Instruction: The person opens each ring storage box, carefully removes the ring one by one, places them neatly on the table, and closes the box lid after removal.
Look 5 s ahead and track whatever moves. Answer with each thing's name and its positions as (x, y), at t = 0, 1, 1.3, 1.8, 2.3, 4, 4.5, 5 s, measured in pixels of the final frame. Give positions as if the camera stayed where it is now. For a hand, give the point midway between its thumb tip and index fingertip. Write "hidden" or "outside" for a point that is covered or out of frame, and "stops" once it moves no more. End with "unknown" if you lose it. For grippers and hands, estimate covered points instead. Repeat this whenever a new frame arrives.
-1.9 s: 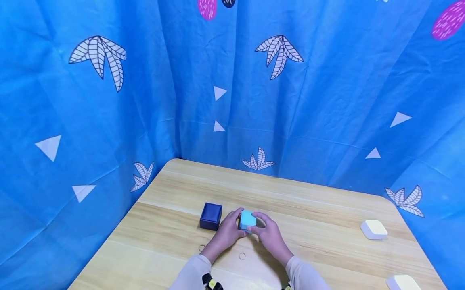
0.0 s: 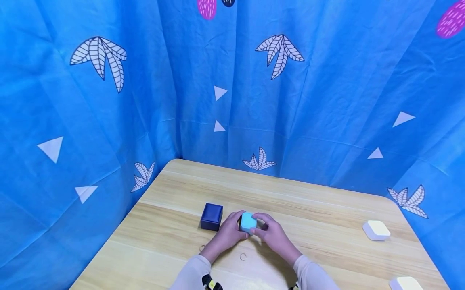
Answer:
left hand: (245, 224) (251, 215) (260, 212) (284, 215) (308, 225) (382, 267) (396, 279) (404, 284)
right hand: (248, 224) (266, 213) (278, 215) (303, 220) (328, 228) unknown

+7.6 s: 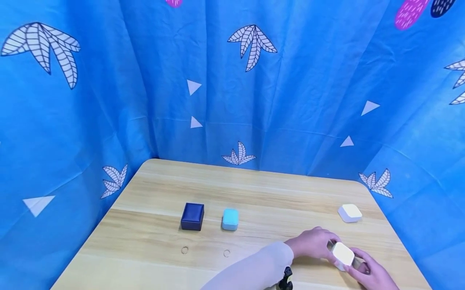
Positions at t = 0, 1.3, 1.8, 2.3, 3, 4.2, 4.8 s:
white ring box: (342, 256) (311, 241) (298, 235) (288, 230) (277, 225) (271, 223) (272, 223)
left hand: (340, 257) (309, 243) (295, 235) (285, 230) (273, 226) (266, 227) (266, 227)
right hand: (347, 259) (313, 244) (299, 235) (290, 230) (278, 226) (273, 224) (273, 224)

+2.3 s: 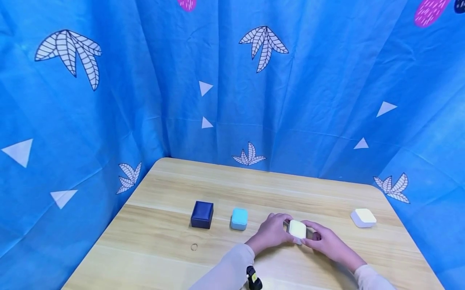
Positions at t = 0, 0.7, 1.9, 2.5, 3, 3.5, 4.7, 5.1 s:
white ring box: (296, 231) (285, 225) (280, 224) stops
left hand: (294, 231) (282, 227) (274, 227) stops
right hand: (299, 232) (287, 227) (282, 225) (281, 225) (283, 221) (283, 217) (289, 213) (290, 219)

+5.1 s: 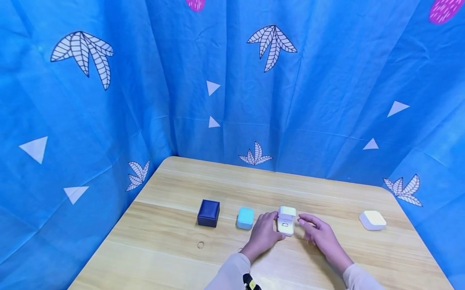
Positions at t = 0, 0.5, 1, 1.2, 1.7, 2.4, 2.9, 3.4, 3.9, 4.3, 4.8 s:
thin metal ring: (285, 225) (285, 225) (285, 225) (284, 224) (285, 224) (285, 224) (286, 226) (287, 233) (286, 249) (286, 253) (286, 256)
right hand: (297, 219) (288, 224) (284, 225) (284, 225) (284, 225) (285, 225) (285, 226) (287, 233) (286, 248) (285, 253) (285, 255)

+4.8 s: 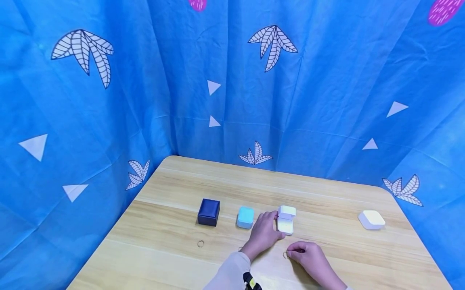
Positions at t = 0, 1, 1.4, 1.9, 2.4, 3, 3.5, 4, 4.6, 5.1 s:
right hand: (284, 254) (288, 239) (294, 218) (292, 207) (287, 208) (286, 211) (288, 212) (287, 217) (288, 225) (288, 226)

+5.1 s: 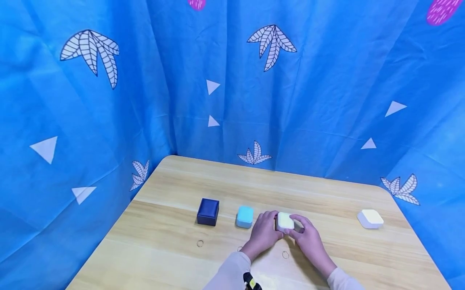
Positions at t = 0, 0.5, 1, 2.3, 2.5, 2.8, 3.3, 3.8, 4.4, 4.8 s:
white ring box: (371, 218) (371, 218) (371, 218) (371, 218) (371, 218) (368, 217) (370, 217) (365, 218) (358, 220) (354, 224)
left hand: (279, 224) (281, 220) (286, 211) (334, 222) (341, 224) (347, 228) (346, 231) (348, 232) (348, 229) (348, 227)
right hand: (287, 225) (286, 224) (297, 218) (346, 218) (356, 218) (367, 216) (370, 219) (365, 219) (356, 222) (353, 226)

